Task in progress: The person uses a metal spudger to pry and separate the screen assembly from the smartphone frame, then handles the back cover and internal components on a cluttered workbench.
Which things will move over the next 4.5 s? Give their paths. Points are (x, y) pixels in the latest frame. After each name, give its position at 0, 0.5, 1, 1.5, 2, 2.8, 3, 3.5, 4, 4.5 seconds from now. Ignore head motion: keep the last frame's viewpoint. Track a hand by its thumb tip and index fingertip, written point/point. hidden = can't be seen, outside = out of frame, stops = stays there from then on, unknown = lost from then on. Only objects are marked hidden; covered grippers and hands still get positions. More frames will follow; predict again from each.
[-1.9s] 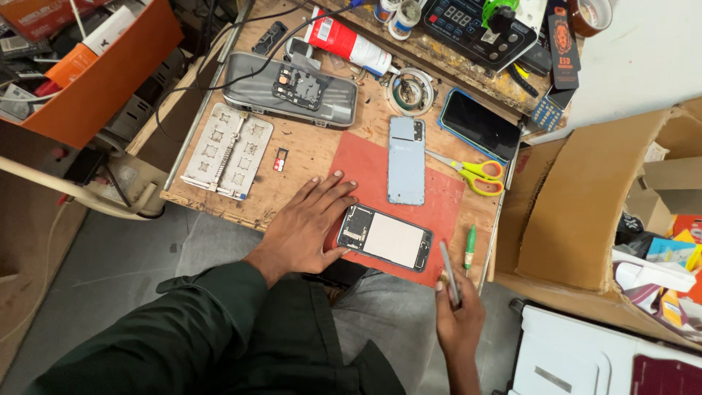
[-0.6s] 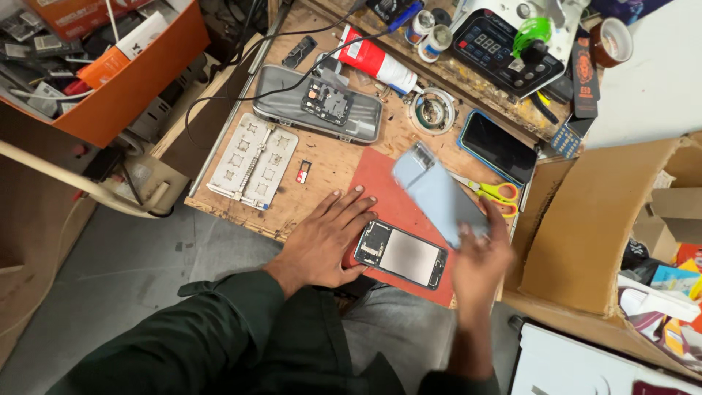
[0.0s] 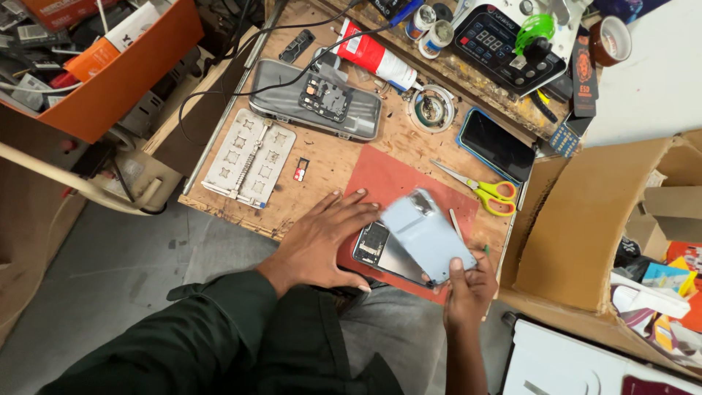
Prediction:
light blue phone back cover: (428, 235) (383, 242) (380, 241) (375, 243) (362, 257) (372, 275) (373, 284) (386, 298) (389, 303) (387, 305)
thin metal spudger: (456, 227) (456, 227) (456, 227) (454, 238) (388, 245) (372, 281) (362, 279) (370, 296) (370, 300) (371, 305)
left hand: (366, 289)/(377, 212) (356, 236)/(350, 229) (355, 241)/(352, 224) (358, 241)/(349, 228) (357, 258)/(358, 251) (361, 282)/(368, 278) (363, 294)/(372, 264) (373, 306)/(381, 286) (371, 313)/(384, 292) (369, 316)/(388, 290)
right hand: (456, 263)/(460, 256) (437, 248)/(428, 250) (464, 240)/(477, 234) (458, 243)/(458, 230) (388, 255)/(392, 230) (378, 285)/(378, 263) (377, 285)/(376, 262) (386, 301)/(386, 279) (387, 313)/(387, 288) (383, 317)/(382, 293)

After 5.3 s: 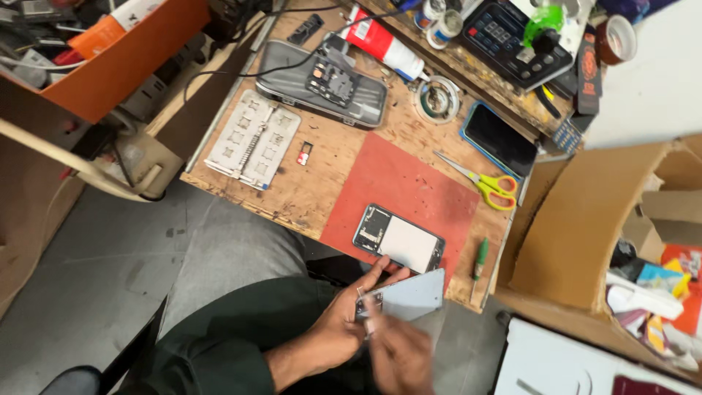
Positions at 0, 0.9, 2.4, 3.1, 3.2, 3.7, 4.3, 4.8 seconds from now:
light blue phone back cover: (400, 298) (402, 308) (381, 344) (359, 355) (359, 355) (359, 358) (364, 358) (370, 335)
thin metal spudger: (366, 308) (379, 303) (451, 312) (362, 316) (372, 312) (361, 316) (369, 309) (399, 289)
left hand: (357, 332)/(387, 256) (372, 333)/(394, 265) (373, 350)/(389, 325) (381, 346)/(412, 295) (376, 350)/(411, 301) (378, 352)/(417, 304) (375, 353)/(413, 303) (381, 326)/(400, 274)
right hand: (390, 312)/(390, 286) (405, 318)/(405, 293) (431, 313)/(438, 291) (378, 327)/(373, 313) (386, 321)/(379, 308) (381, 329)/(373, 315) (383, 327)/(378, 314) (402, 307)/(405, 287)

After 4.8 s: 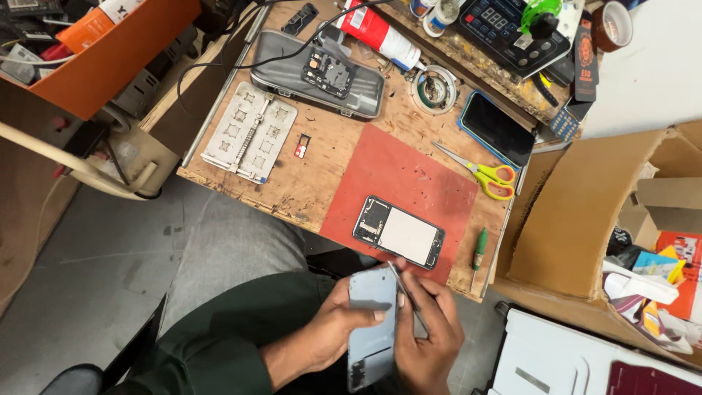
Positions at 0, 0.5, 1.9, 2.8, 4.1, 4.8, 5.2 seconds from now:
light blue phone back cover: (372, 328) (373, 330) (372, 337) hidden (399, 210) (399, 224) (402, 221)
thin metal spudger: (400, 282) (386, 279) (363, 312) hidden (432, 211) (409, 204) (388, 211)
left hand: (382, 319)/(402, 268) (385, 319)/(402, 261) (383, 338)/(414, 295) (408, 371)/(441, 317) (381, 231)/(398, 188) (373, 246)/(402, 204) (374, 247)/(400, 217)
right hand: (403, 300)/(407, 280) (387, 304)/(388, 292) (376, 336)/(375, 332) (569, 365)/(552, 348) (429, 222)/(431, 202) (402, 213)/(403, 202) (390, 224)/(392, 214)

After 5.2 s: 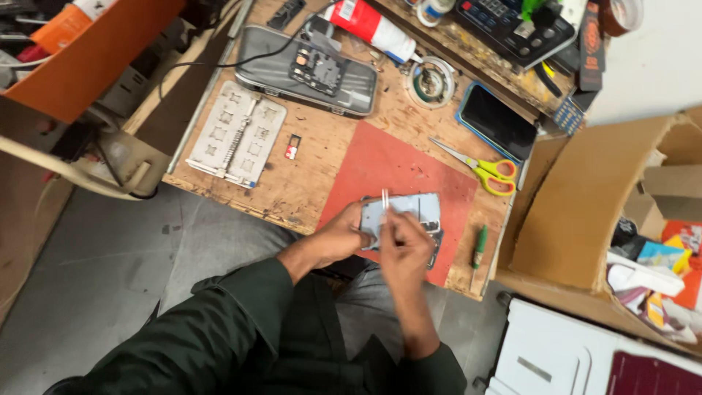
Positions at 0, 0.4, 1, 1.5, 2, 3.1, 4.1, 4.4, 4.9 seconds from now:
light blue phone back cover: (400, 217) (399, 217) (402, 220) (401, 232) stops
thin metal spudger: (386, 207) (368, 215) (367, 219) (373, 216) (385, 214) (393, 235) (383, 254) (396, 250) (396, 256)
left hand: (373, 244)/(399, 213) (374, 242)/(395, 217) (372, 242)/(396, 206) (377, 232)/(395, 198) (364, 241)/(389, 189) (367, 199)/(388, 194) (372, 200)/(390, 196) stops
right hand: (388, 221)/(390, 211) (384, 223)/(385, 213) (369, 232)/(368, 219) (377, 226)/(380, 214) (386, 225)/(388, 209) (391, 248)/(395, 231) (389, 265)/(392, 250) (396, 262)/(399, 248) (391, 266)/(396, 250)

